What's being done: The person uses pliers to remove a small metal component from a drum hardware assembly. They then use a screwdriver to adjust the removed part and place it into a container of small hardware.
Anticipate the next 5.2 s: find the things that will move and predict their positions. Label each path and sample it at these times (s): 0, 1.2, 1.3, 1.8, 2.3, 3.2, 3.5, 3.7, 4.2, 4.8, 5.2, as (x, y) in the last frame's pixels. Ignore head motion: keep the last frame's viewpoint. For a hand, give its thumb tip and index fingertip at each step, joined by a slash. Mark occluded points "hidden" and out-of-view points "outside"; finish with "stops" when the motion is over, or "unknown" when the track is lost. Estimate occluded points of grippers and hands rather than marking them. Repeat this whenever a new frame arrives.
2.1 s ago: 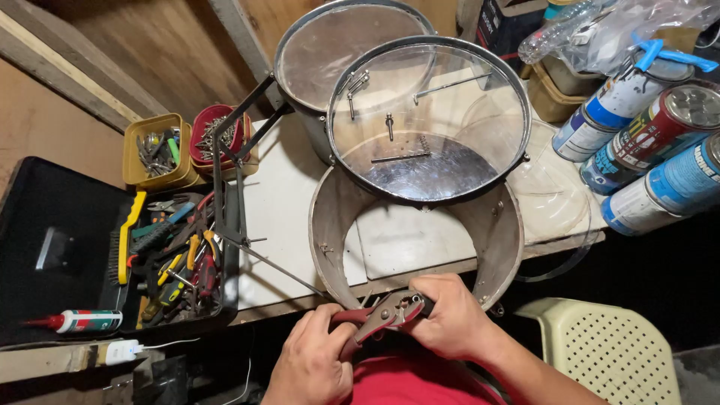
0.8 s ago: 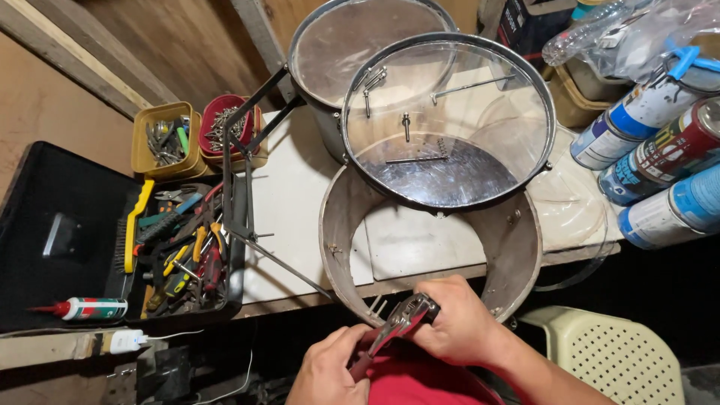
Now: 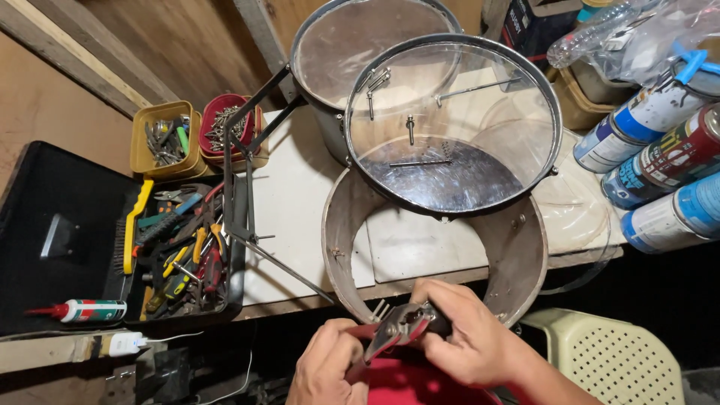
red-handled slip-joint pliers: (387, 334) (386, 353) (385, 357) (382, 373) (377, 357) (389, 354) (392, 355) (394, 355) (389, 336) (393, 341) (393, 346)
dark metal drum lug: (436, 321) (433, 336) (435, 339) (433, 360) (429, 345) (437, 341) (440, 343) (441, 343) (434, 316) (437, 314) (439, 321)
left hand: (354, 375)/(346, 376) (348, 385)/(358, 365) (358, 387)/(351, 376) outside/(355, 390) (380, 371)/(355, 380) outside/(363, 348) outside/(380, 354) outside/(384, 357) (346, 396)/(383, 344) (350, 403)/(385, 346) outside/(386, 364)
right hand: (431, 332)/(422, 325) (407, 343)/(437, 342) (423, 343)/(441, 343) (391, 372)/(435, 366) (409, 379)/(421, 352) (421, 354)/(405, 358) (420, 347)/(407, 357) (415, 344)/(412, 358) (421, 327)/(423, 282) (432, 324)/(444, 327) (422, 335)/(429, 344)

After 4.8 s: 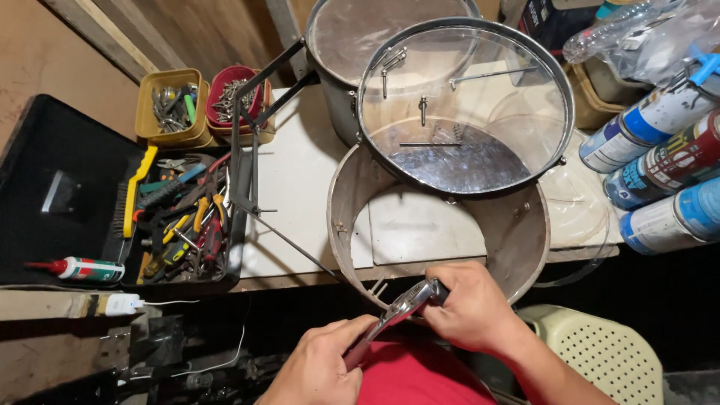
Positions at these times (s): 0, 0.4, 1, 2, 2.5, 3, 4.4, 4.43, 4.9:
red-handled slip-joint pliers: (393, 314) (393, 319) (387, 335) (388, 338) (386, 333) (387, 327) (395, 339) stops
dark metal drum lug: (438, 292) (439, 298) (441, 324) (440, 329) (440, 319) (440, 314) (450, 324) (450, 324) (447, 332)
left hand: (348, 370)/(384, 318) (342, 372)/(385, 336) (348, 342)/(366, 310) (355, 337)/(361, 307) (337, 371)/(379, 328) (344, 360)/(380, 328) (346, 367)/(361, 339) (350, 359)/(360, 341) (352, 345)/(350, 346)
right hand: (431, 302)/(444, 305) (421, 311)/(428, 320) (423, 347)/(443, 340) (396, 344)/(442, 342) (417, 321)/(441, 328) (414, 318)/(440, 324) (418, 291)/(443, 313) (417, 293)/(442, 314) (405, 311)/(436, 329)

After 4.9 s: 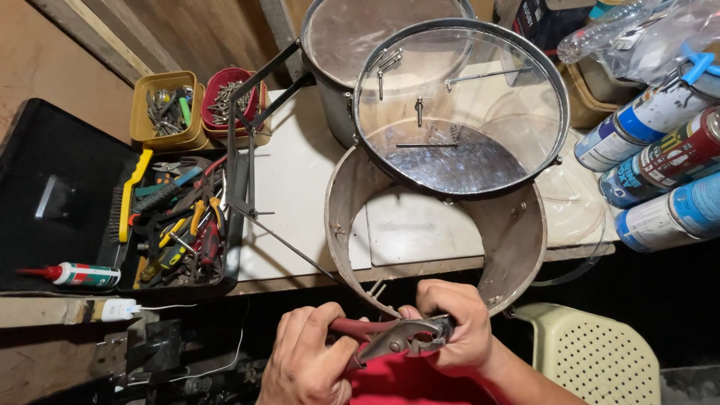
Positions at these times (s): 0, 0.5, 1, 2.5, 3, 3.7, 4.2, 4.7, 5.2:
red-handled slip-joint pliers: (388, 341) (383, 333) (375, 329) (361, 315) (401, 301) (386, 284) (402, 301) stops
dark metal drum lug: (443, 328) (437, 319) (427, 316) (456, 304) (450, 291) (450, 284) (453, 294) (446, 286) (444, 282)
left hand: (349, 344)/(347, 345) (330, 344)/(334, 346) (330, 354)/(330, 344) (334, 354)/(363, 339) (357, 344)/(373, 306) (349, 330)/(370, 299) (352, 341)/(371, 326) (360, 346)/(372, 334) (365, 345)/(381, 330)
right hand: (401, 309)/(432, 326) (396, 311)/(435, 325) (405, 307)/(437, 319) (407, 323)/(435, 305) (426, 299)/(425, 288) (436, 290)/(426, 276) (449, 307)/(432, 296) (435, 280)/(442, 267) (449, 287)/(439, 261)

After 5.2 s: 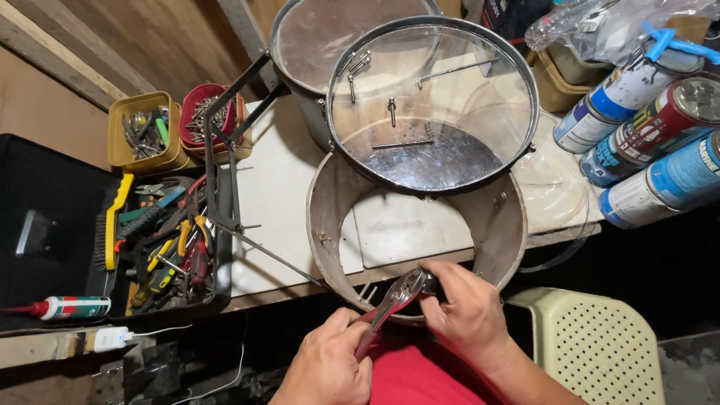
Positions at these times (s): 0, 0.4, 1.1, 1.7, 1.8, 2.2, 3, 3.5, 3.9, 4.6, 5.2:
red-handled slip-joint pliers: (388, 305) (388, 306) (392, 316) (397, 320) (397, 321) (398, 317) (394, 315) (391, 315) (393, 318) (386, 320) (386, 331)
dark metal drum lug: (431, 285) (431, 288) (443, 295) (448, 305) (448, 306) (447, 302) (448, 298) (442, 294) (441, 298) (434, 302) (436, 318)
left hand: (359, 355)/(374, 338) (357, 356)/(370, 337) (355, 358)/(371, 349) (359, 352)/(373, 351) (360, 350)/(379, 349) (366, 348)/(383, 349) (350, 369)/(370, 335) (354, 353)/(364, 347) (345, 368)/(368, 344) (342, 366)/(364, 347) (342, 370)/(362, 347)
right hand: (436, 289)/(424, 264) (421, 298)/(428, 296) (414, 310)/(427, 319) (432, 329)/(422, 334) (438, 330)/(431, 334) (427, 317)/(419, 318) (416, 301)/(453, 306) (421, 307)/(428, 289) (406, 278)/(445, 302) (395, 308)/(439, 310) (413, 358)/(442, 348)

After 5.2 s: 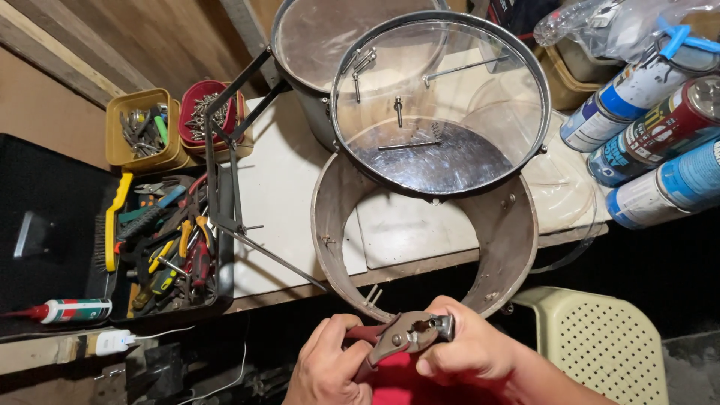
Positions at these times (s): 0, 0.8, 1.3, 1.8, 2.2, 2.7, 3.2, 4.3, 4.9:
red-handled slip-joint pliers: (391, 340) (388, 346) (400, 332) (403, 330) (402, 332) (403, 329) (399, 328) (405, 332) (377, 324)
dark metal drum lug: (443, 327) (444, 339) (451, 314) (450, 309) (450, 309) (449, 308) (444, 306) (450, 313) (459, 328)
left hand: (347, 379)/(367, 356) (368, 357)/(363, 361) (364, 379)/(389, 370) (368, 376)/(394, 378) (363, 387)/(387, 391) (361, 390)/(365, 389) (357, 384)/(384, 370) (364, 389)/(391, 383) (364, 369)/(388, 349)
right hand: (419, 369)/(449, 358) (414, 374)/(368, 341) (411, 319)/(453, 323) (425, 295)/(451, 313) (424, 301)/(454, 318) (434, 323)/(413, 330) (425, 323)/(406, 329) (433, 320)/(445, 331) (425, 308)/(451, 330)

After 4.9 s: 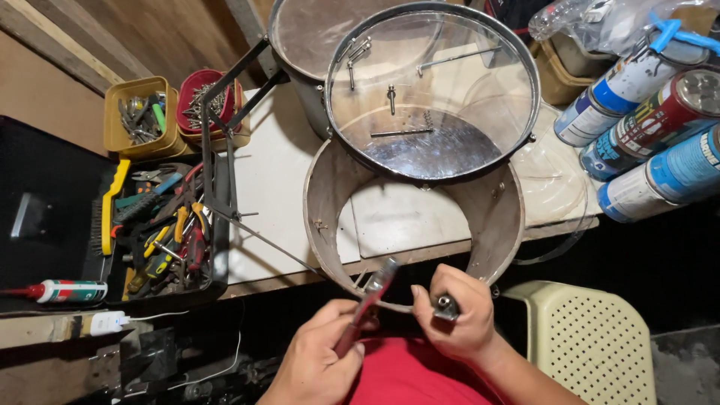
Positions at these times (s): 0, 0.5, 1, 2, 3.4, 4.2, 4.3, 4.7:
red-handled slip-joint pliers: (367, 304) (406, 289) (411, 288) (406, 270) (392, 308) (390, 305) (393, 308) (396, 315)
dark metal drum lug: (446, 307) (431, 330) (433, 330) (427, 328) (449, 297) (438, 292) (435, 295) (437, 302)
left hand: (353, 346)/(377, 328) (416, 335)/(417, 319) (412, 336)/(422, 323) (409, 328)/(411, 327) (348, 359)/(368, 333) (347, 348)/(357, 339) (350, 351)/(360, 341) (356, 358)/(357, 340)
right hand: (413, 288)/(437, 309) (422, 336)/(434, 322) (426, 312)/(439, 324) (407, 324)/(430, 333) (418, 290)/(450, 306) (425, 316)/(418, 277) (423, 318)/(416, 285) (410, 301)/(443, 310)

